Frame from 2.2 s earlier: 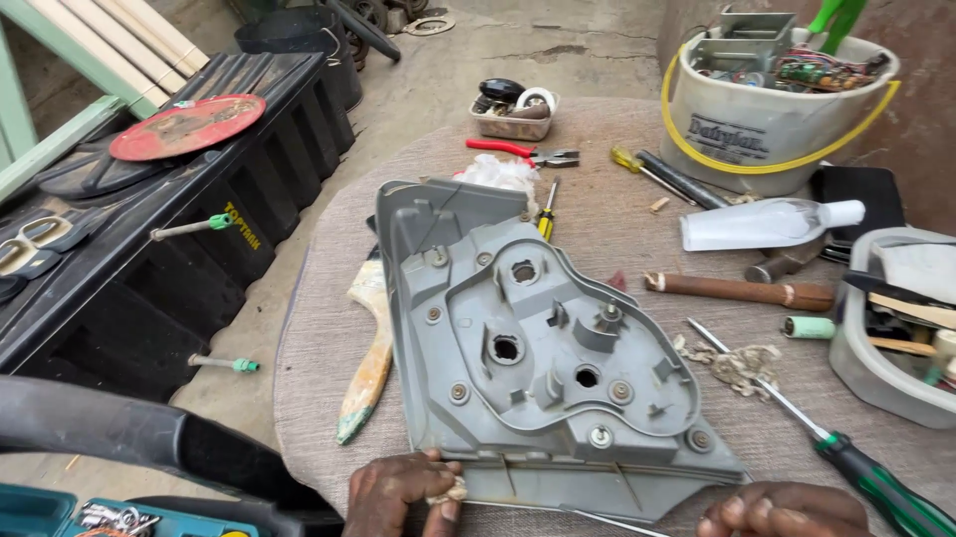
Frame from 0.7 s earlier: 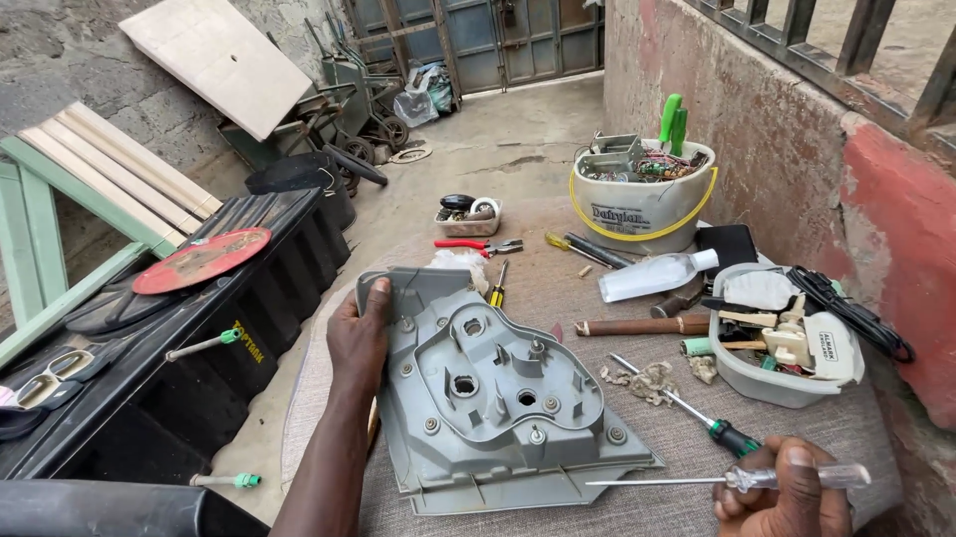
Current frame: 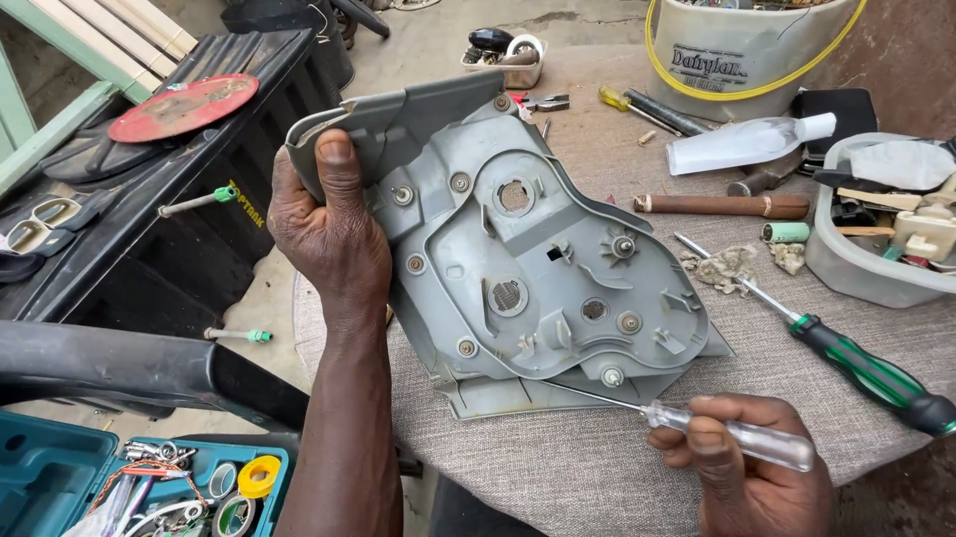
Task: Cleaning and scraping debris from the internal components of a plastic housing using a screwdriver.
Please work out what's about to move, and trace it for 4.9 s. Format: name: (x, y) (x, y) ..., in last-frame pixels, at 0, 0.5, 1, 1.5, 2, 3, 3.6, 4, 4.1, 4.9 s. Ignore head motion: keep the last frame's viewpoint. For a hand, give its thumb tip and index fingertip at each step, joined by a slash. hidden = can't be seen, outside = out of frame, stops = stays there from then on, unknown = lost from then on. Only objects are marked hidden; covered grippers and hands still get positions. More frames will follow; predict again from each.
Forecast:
grey plastic tail light housing: (523, 261) (526, 255) (522, 259) (522, 256) (519, 252) (518, 252) (513, 251) (515, 247) (517, 256) (527, 307)
clear-handled screwdriver: (669, 418) (672, 435) (647, 425) (596, 447) (620, 419) (659, 448) (642, 454) (743, 496) (763, 500) (827, 485)
left hand: (328, 138)/(346, 148) (344, 128)/(356, 126) (347, 130)/(358, 128) (341, 133)/(353, 126) (335, 133)/(346, 130) (336, 134)/(346, 127) (340, 136)/(338, 114) (338, 145)/(334, 118) (349, 143)/(343, 120) (462, 472)/(467, 444)
right hand: (704, 416)/(704, 407) (716, 426)/(703, 430) (655, 419)/(658, 416) (564, 458)/(593, 434) (575, 413)/(600, 402) (644, 460)/(681, 444) (623, 444)/(652, 445) (739, 514)/(793, 528) (772, 504)/(828, 520) (859, 466)/(876, 458)

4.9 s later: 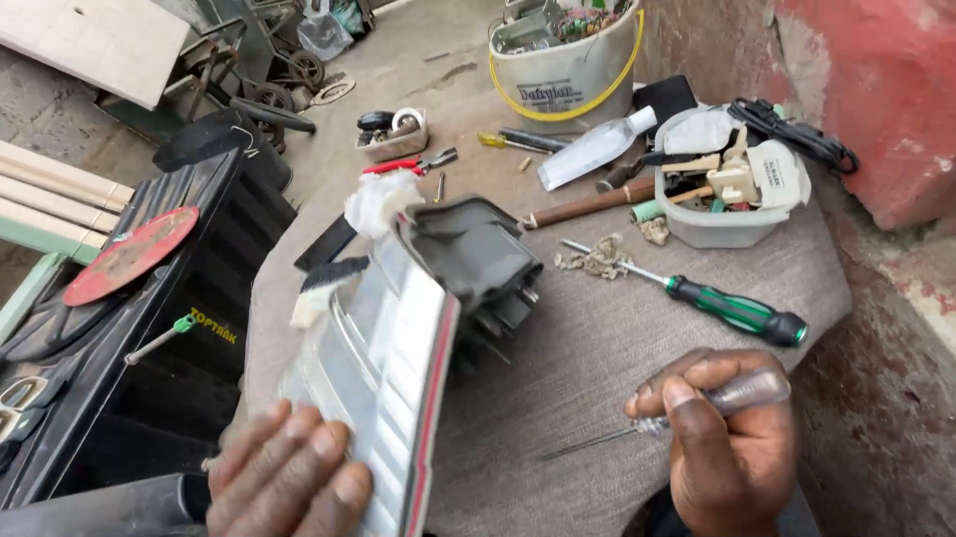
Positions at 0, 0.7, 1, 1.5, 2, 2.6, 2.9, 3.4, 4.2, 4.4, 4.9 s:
grey plastic tail light housing: (411, 351) (377, 341) (392, 330) (396, 325) (401, 325) stops
clear-handled screwdriver: (665, 421) (630, 430) (584, 416) (579, 396) (581, 388) (574, 389) (577, 383) (577, 399) (582, 408) (573, 410) (574, 415)
left hand: (362, 512)/(345, 484) (172, 359)/(156, 347) (195, 306)/(187, 299) (207, 293)/(185, 275) (215, 297)/(192, 278) (212, 294)/(188, 275) (216, 290)/(207, 268) (213, 297)/(203, 267) (214, 294)/(190, 276) (214, 289)/(199, 271) (227, 282)/(207, 265)
right hand: (680, 397)/(692, 385) (645, 414)/(679, 376) (603, 421)/(637, 400) (591, 396)/(617, 380) (581, 393)/(604, 368) (594, 404)/(620, 375) (590, 397)/(612, 371) (585, 393)/(625, 382) (592, 411)/(629, 396) (578, 405)/(615, 395) (581, 415)/(609, 404)

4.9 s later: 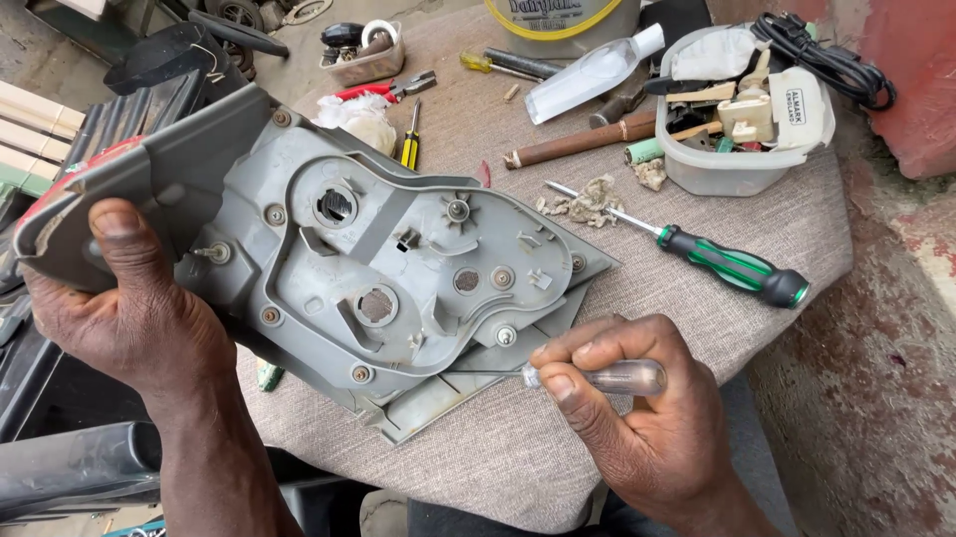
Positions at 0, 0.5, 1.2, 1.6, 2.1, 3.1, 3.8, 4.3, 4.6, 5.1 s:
grey plastic tail light housing: (354, 261) (355, 266) (343, 266) (343, 265) (342, 264) (347, 269) (342, 265) (344, 267) (349, 264) (205, 216)
clear-handled screwdriver: (547, 376) (537, 388) (525, 402) (558, 351) (554, 356) (553, 350) (556, 363) (551, 351) (547, 360) (640, 338)
left hand: (110, 207)/(90, 185) (102, 207)/(74, 182) (87, 218)/(59, 183) (82, 218)/(64, 188) (86, 218)/(82, 184) (91, 222)/(67, 202) (84, 219)/(81, 185) (85, 221)/(54, 198) (98, 215)/(66, 185) (32, 356)/outside
right hand: (556, 376)/(588, 365) (545, 386)/(583, 379) (522, 415)/(544, 409) (568, 347)/(587, 340) (571, 365)/(589, 349) (565, 343)/(606, 325) (573, 380)/(597, 358) (569, 355)/(608, 327) (571, 363)/(600, 344) (677, 318)/(709, 309)

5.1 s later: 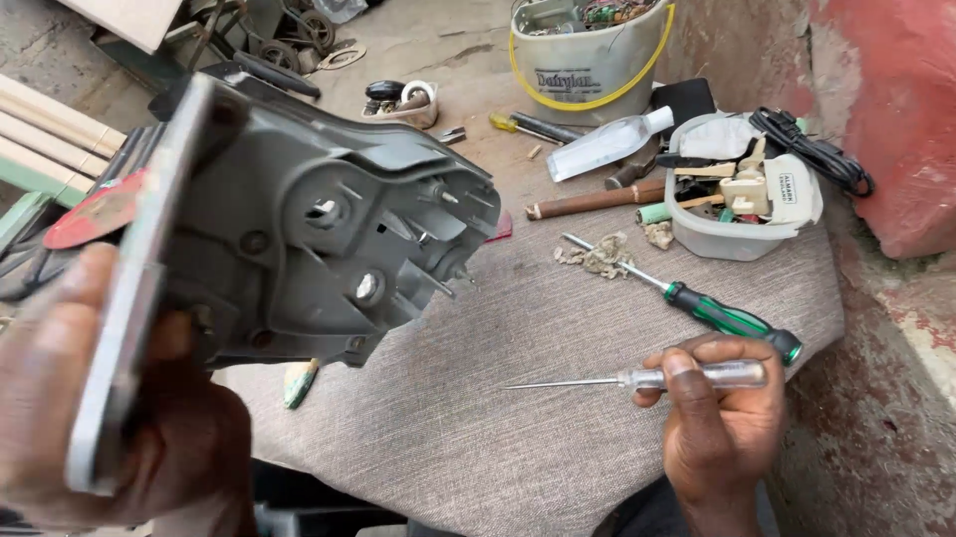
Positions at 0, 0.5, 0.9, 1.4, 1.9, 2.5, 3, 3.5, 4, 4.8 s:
grey plastic tail light housing: (299, 246) (340, 294) (306, 273) (261, 274) (262, 280) (305, 265) (333, 254) (329, 254) (332, 254) (315, 256)
clear-handled screwdriver: (642, 379) (631, 382) (622, 333) (586, 332) (563, 373) (566, 377) (562, 383) (577, 365) (591, 327) (491, 351)
left hand: (168, 346)/(103, 292) (241, 322)/(174, 325) (170, 317)/(122, 282) (116, 312)/(86, 288) (106, 314)/(70, 287) (136, 252)/(130, 235) (177, 203)/(167, 198) (182, 204)/(172, 197) (180, 210)/(165, 202) (173, 211)/(169, 205)
right hand: (676, 362)/(704, 356) (672, 355)/(697, 349) (624, 356)/(665, 355) (593, 375)/(577, 349) (599, 354)/(595, 343) (588, 375)/(598, 367) (584, 384)/(591, 378) (610, 370)/(613, 359) (601, 346)/(609, 326) (507, 351)/(514, 344)

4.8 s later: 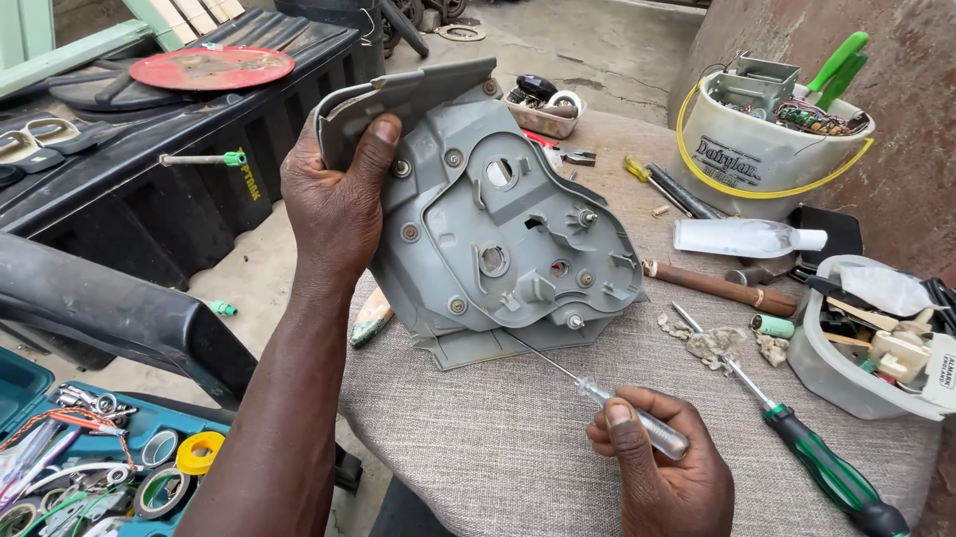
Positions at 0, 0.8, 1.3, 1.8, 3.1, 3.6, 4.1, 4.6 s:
grey plastic tail light housing: (485, 224) (497, 230) (483, 255) (489, 260) (479, 267) (478, 266) (480, 259) (483, 260)
clear-handled screwdriver: (595, 392) (552, 405) (611, 443) (590, 424) (544, 478) (551, 448) (561, 451) (565, 441)
left hand: (391, 120)/(382, 111) (395, 117)/(387, 105) (389, 144)/(369, 147) (390, 154)/(375, 141) (400, 183)/(371, 145) (400, 182)/(374, 145) (397, 177)/(374, 140) (396, 175)/(373, 139)
right hand: (618, 402)/(619, 396) (536, 415)/(541, 386) (608, 433)/(608, 418) (572, 417)/(572, 399) (535, 477)/(557, 470) (541, 437)/(553, 446) (565, 442)/(572, 438) (566, 441)/(566, 431)

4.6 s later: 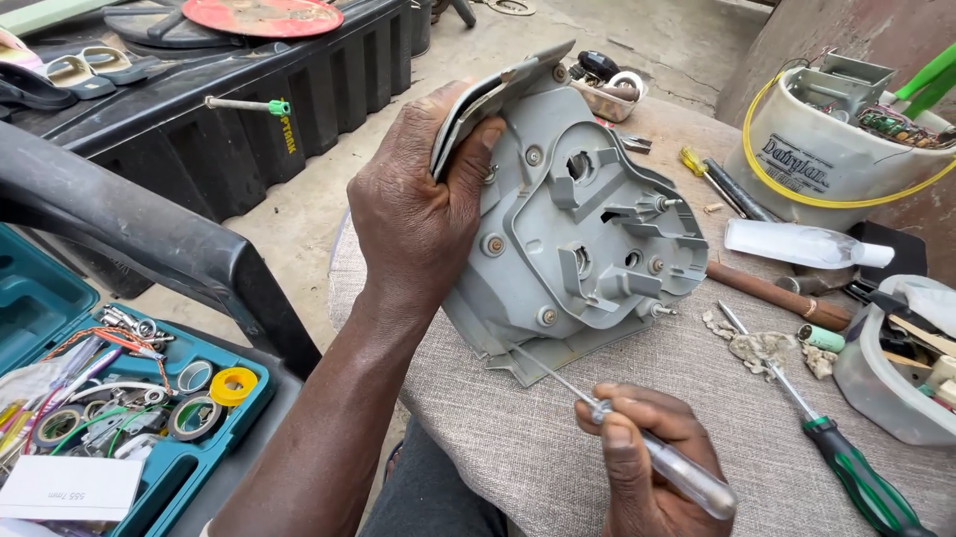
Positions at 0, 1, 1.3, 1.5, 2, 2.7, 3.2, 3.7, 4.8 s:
grey plastic tail light housing: (565, 227) (564, 231) (542, 237) (540, 241) (537, 281) (554, 297) (546, 295) (541, 298) (574, 300)
clear-handled screwdriver: (615, 421) (684, 451) (789, 494) (872, 421) (774, 340) (610, 422) (580, 419) (577, 413) (696, 310)
larger ragged piece of dirty tissue: (763, 351) (763, 351) (763, 351) (763, 351) (749, 335) (585, 403) (566, 388) (565, 378) hidden
left hand: (491, 127)/(472, 88) (484, 119)/(464, 91) (447, 136)/(432, 119) (441, 155)/(427, 108) (430, 256)/(401, 183) (459, 270)/(437, 157) (438, 277)/(428, 170) (433, 279)/(418, 174) (463, 277)/(472, 148)
right hand: (619, 421)/(616, 412) (744, 411)/(699, 426) (805, 424)/(772, 451) (838, 402)/(814, 398) (764, 344)/(773, 347) (586, 414)/(581, 393) (577, 408)/(578, 383) (555, 389)/(572, 372) (680, 319)/(691, 346)

